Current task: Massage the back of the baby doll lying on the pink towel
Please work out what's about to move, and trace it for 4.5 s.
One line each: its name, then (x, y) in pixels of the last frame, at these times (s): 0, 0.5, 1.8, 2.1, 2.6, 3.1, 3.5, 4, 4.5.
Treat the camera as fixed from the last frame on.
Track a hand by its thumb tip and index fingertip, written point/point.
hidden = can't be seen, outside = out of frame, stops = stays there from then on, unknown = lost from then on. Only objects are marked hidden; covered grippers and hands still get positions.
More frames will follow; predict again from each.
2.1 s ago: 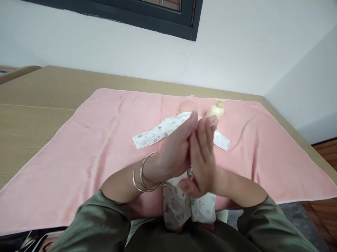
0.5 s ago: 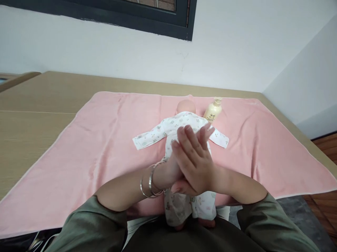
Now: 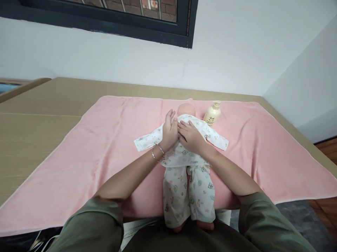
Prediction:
left hand: (175, 117)/(174, 110) (176, 121)/(177, 115) (187, 133)/(186, 123) (183, 127)/(182, 122) (183, 127)/(181, 120) (181, 128)/(184, 128) (186, 130)/(184, 122) (183, 127)/(183, 124) (182, 128)/(184, 126)
right hand: (180, 135)/(172, 131) (182, 135)/(179, 125) (190, 123)/(194, 117) (188, 128)/(191, 121) (189, 128)/(191, 120) (188, 130)/(190, 121) (190, 124)/(191, 119) (189, 129)/(190, 121) (189, 128)/(191, 121)

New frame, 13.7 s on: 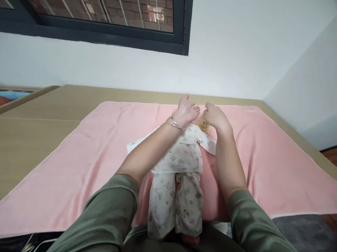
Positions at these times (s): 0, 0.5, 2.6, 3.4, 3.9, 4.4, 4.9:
left hand: (188, 96)/(196, 102) (189, 103)/(197, 110) (56, 127)/(72, 76) (169, 122)/(168, 116) (169, 124)/(167, 117) (171, 132)/(175, 125) (177, 132)/(176, 126)
right hand: (207, 111)/(203, 107) (209, 112)/(204, 106) (127, 211)/(107, 160) (175, 137)/(179, 125) (179, 132)/(184, 123) (180, 130)/(187, 121) (182, 132)/(185, 125)

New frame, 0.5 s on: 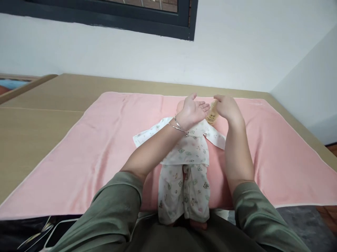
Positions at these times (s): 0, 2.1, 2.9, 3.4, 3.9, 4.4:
left hand: (197, 94)/(204, 102) (79, 112)/(87, 52) (176, 114)/(174, 108) (176, 115)/(174, 109) (178, 124)/(181, 117) (183, 124)/(182, 119)
right hand: (218, 104)/(212, 98) (146, 199)/(128, 150) (182, 130)/(185, 117) (186, 125)/(190, 115) (187, 122)/(192, 114) (189, 124)/(191, 118)

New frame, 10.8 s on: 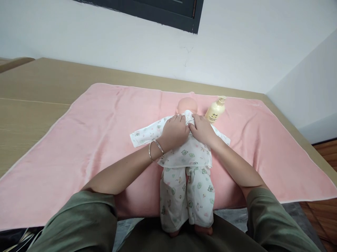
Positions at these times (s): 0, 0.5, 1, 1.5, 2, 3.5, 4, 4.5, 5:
right hand: (190, 123)/(190, 118) (190, 122)/(188, 116) (190, 123)/(188, 116) (191, 125)/(189, 119) (191, 124)/(190, 115) (190, 123)/(191, 115) (190, 130)/(191, 119) (190, 123)/(190, 119) (189, 130)/(191, 119)

